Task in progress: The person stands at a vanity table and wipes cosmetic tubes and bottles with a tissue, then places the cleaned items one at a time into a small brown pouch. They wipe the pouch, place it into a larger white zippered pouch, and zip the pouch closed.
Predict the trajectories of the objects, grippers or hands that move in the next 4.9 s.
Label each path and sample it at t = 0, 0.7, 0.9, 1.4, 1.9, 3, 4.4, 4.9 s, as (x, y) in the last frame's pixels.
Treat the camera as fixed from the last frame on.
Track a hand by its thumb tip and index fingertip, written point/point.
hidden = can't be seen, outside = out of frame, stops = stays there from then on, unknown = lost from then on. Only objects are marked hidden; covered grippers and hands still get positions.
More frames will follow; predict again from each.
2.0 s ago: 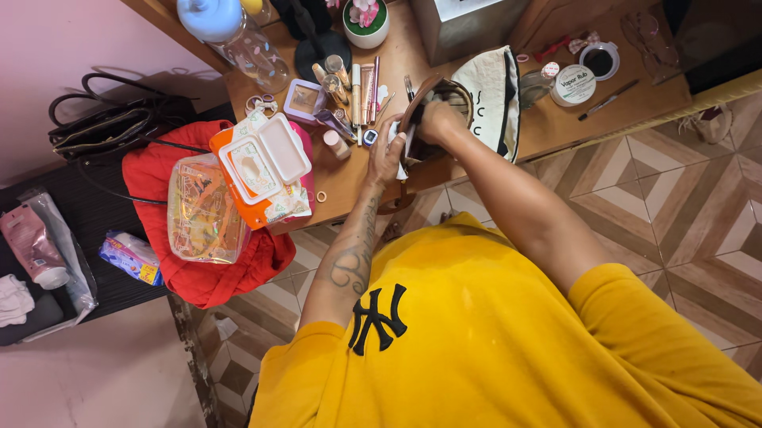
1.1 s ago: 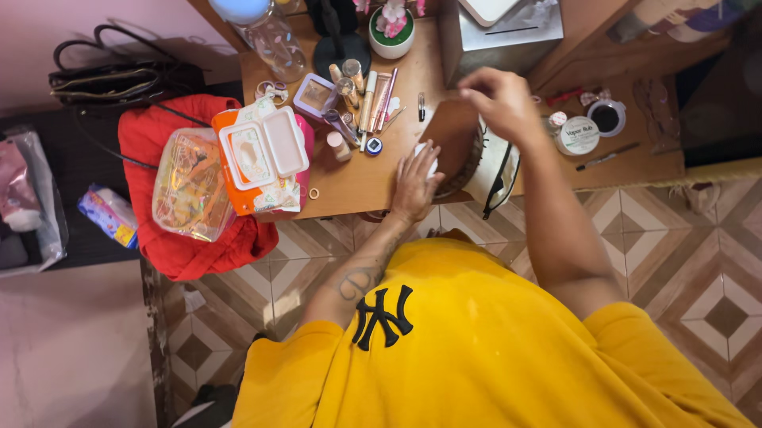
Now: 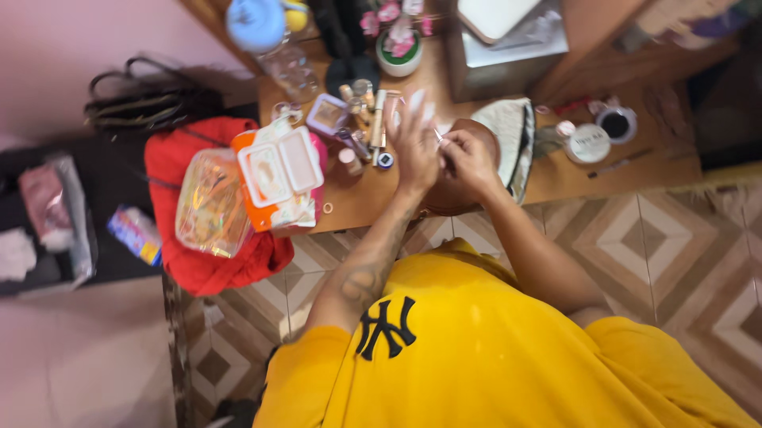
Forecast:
white tissue: (417, 109) (465, 109) (457, 116) (465, 149) (471, 154) (468, 116) (478, 126) (479, 168)
small brown pouch: (462, 169) (462, 169) (462, 169) (462, 169) (462, 169) (462, 169) (462, 169) (487, 152)
slim pink cosmetic pen: (439, 138) (495, 128) (492, 110) (489, 103) (486, 97) (486, 149) (497, 103) (566, 116)
left hand: (432, 120)/(433, 100) (446, 68)/(463, 78) (426, 76)/(445, 84) (473, 98)/(476, 111) (472, 148)/(471, 156) (460, 80)/(485, 76) (491, 126)/(489, 119) (491, 195)/(477, 152)
right hand: (444, 141)/(440, 145) (515, 131)/(509, 135) (526, 101)/(513, 101) (478, 79)/(472, 93) (481, 102)/(469, 101) (484, 133)/(483, 142) (488, 98)/(478, 98) (572, 95)/(587, 73)

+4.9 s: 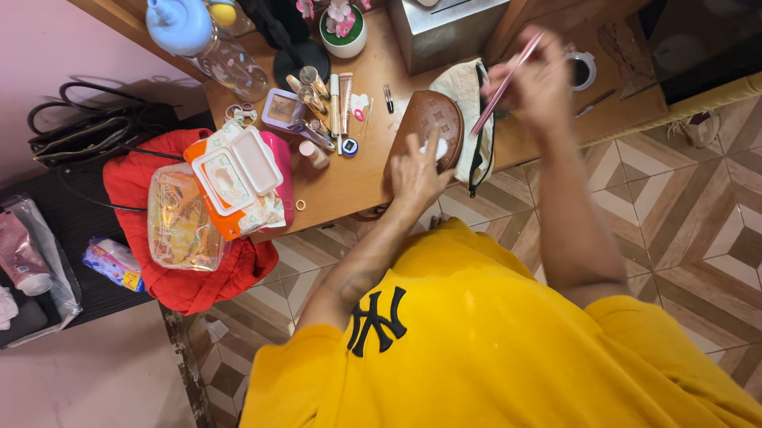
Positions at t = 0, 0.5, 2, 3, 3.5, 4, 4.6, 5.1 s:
white tissue: (437, 149) (382, 139) (362, 176) (352, 183) (356, 57) (423, 47) (387, 31) (390, 47)
slim pink cosmetic pen: (506, 83) (448, 163) hidden hidden hidden hidden hidden hidden
beige concealer tube with white cap: (335, 103) (335, 103) (335, 103) (340, 101) (373, 102) (437, 105) (404, 87) (404, 93)
rose gold squeeze tube: (345, 101) (345, 101) (329, 95) (352, 95) stops
left hand: (453, 173)/(432, 133) (399, 146)/(390, 117) (368, 169)/(350, 149) (349, 173)/(342, 166) (381, 70)/(366, 38) (418, 30)/(437, 24) (370, 7)/(396, 22) (387, 24)/(405, 34)
right hand: (513, 60)/(524, 35) (451, 141)/(451, 127) (323, 112)/(327, 99) (343, 114)/(357, 100) (391, 114)/(377, 107) (459, 112)/(425, 108) (414, 114)/(410, 100) (413, 114)/(404, 118)

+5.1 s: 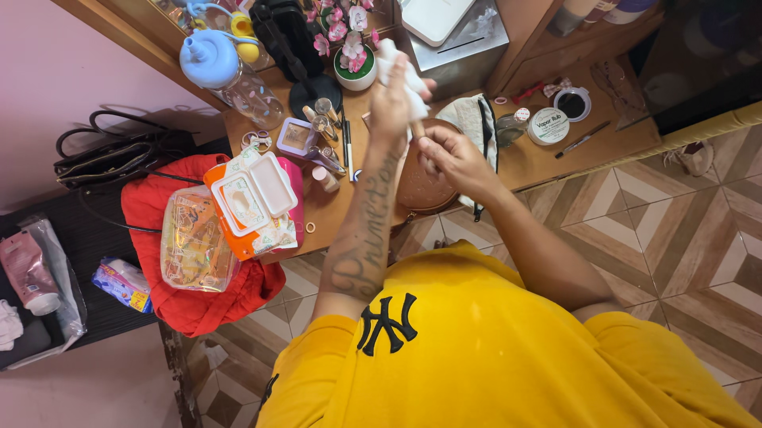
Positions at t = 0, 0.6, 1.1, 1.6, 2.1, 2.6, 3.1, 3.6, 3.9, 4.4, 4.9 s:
white tissue: (402, 80) (435, 108) (393, 126) (415, 129) (402, 127) (404, 123) (407, 125) (423, 121) (431, 108) (420, 128) (388, 69)
beige concealer tube with white cap: (416, 121) (446, 86) (481, 80) (447, 102) (439, 103) (443, 105) (445, 111) (451, 104) (484, 77) (458, 88) (431, 91)
left hand: (400, 60)/(416, 68) (444, 119)/(426, 114) (395, 114)/(412, 111) (399, 94)/(416, 110) (395, 100)/(401, 103) (395, 99)/(398, 100) (398, 103)/(400, 109) (426, 104)/(428, 113) (440, 104)/(433, 113) (407, 106)/(417, 102) (386, 69)/(372, 33)
right hand: (424, 141)/(415, 144) (457, 90)/(454, 61) (512, 50)/(509, 38) (453, 92)/(457, 78) (461, 96)/(459, 69) (464, 94)/(461, 94) (456, 101)/(453, 97) (450, 97)/(451, 78) (492, 51)/(505, 33) (456, 85)/(488, 46) (437, 100)/(431, 86)

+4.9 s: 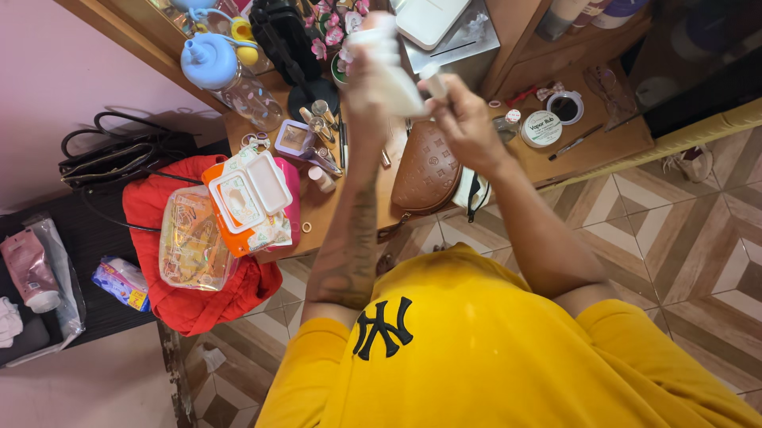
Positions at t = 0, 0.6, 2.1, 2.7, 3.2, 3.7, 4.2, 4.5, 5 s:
white tissue: (387, 69) (445, 92) (437, 97) (450, 63) (468, 116) (412, 89) (420, 155) (423, 180) (385, 177)
small brown pouch: (426, 168) (426, 168) (426, 168) (426, 168) (426, 168) (426, 168) (433, 153) (430, 152) (416, 153)
beige concealer tube with white cap: (429, 90) (444, 108) hidden hidden (485, 62) (453, 85) (496, 144) (465, 188) (440, 165)
left hand: (385, 69)/(371, 34) (446, 54)/(475, 61) (432, 55)/(441, 37) (450, 79)/(447, 43) (479, 144)/(487, 112) (398, 67)/(403, 51) (458, 184)/(425, 127) (437, 194)/(411, 145) (397, 177)/(393, 146)
right hand: (435, 100)/(429, 86) (444, 124)/(440, 85) (427, 136)/(430, 144) (463, 87)/(448, 65) (506, 43)/(490, 20) (470, 81)/(490, 60) (497, 128)/(504, 107) (464, 172)/(456, 166) (445, 146)/(440, 145)

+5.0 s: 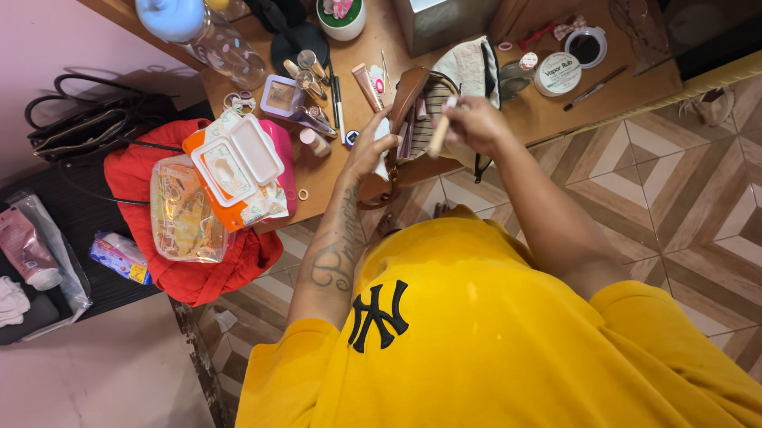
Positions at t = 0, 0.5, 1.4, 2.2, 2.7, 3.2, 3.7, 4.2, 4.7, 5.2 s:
white tissue: (382, 143) (377, 146) (365, 202) (396, 61) (421, 36) (439, 20) (447, 24) (460, 25) (446, 14) (405, 20)
small brown pouch: (417, 117) (403, 119) (412, 141) stops
black and white makeup pen: (338, 109) (338, 109) (324, 117) (404, 142) (422, 75) (432, 72) (431, 50) (439, 36) (437, 23) (413, 24)
left hand: (396, 142)/(390, 107) (392, 140)/(387, 108) (362, 200)/(337, 178) (401, 51)/(387, 17) outside outside outside outside (444, 9)/outside outside
right hand: (447, 105)/(441, 104) (421, 108)/(436, 69) (334, 127)/(337, 123) (406, 125)/(400, 96) (437, 108)/(422, 109) (443, 99)/(429, 102) (450, 81)/(439, 99) (451, 74)/(436, 89) (452, 65)/(434, 69) (423, 89)/(412, 95)

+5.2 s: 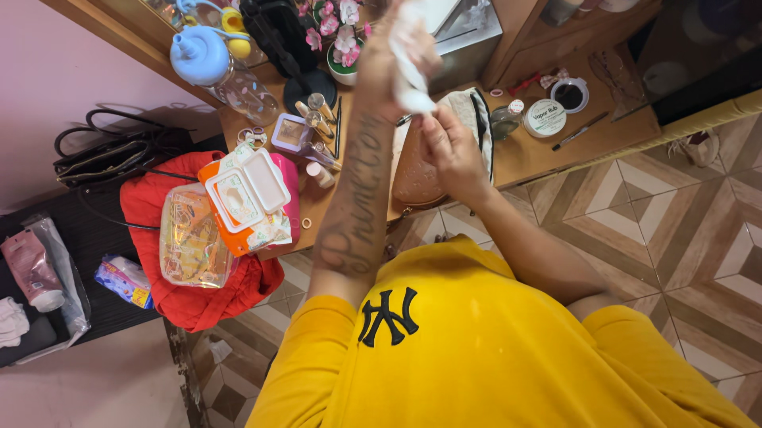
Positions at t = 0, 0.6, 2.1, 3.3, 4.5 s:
white tissue: (410, 64) (414, 70) (442, 93) (382, 178) (371, 181)
small brown pouch: (419, 166) (419, 166) (419, 166) (417, 143) (397, 138)
black and white makeup pen: (420, 67) (400, 67) (492, 61) (453, 176) hidden
left hand: (389, 1)/(403, 30) (390, 18)/(424, 27) (421, 67)/(443, 52) (400, 166)/(390, 132) (378, 162)/(372, 136)
right hand: (425, 122)/(415, 128) (425, 119)/(418, 128) (520, 47)/(511, 48) (453, 154)/(444, 146) (412, 138)/(407, 128)

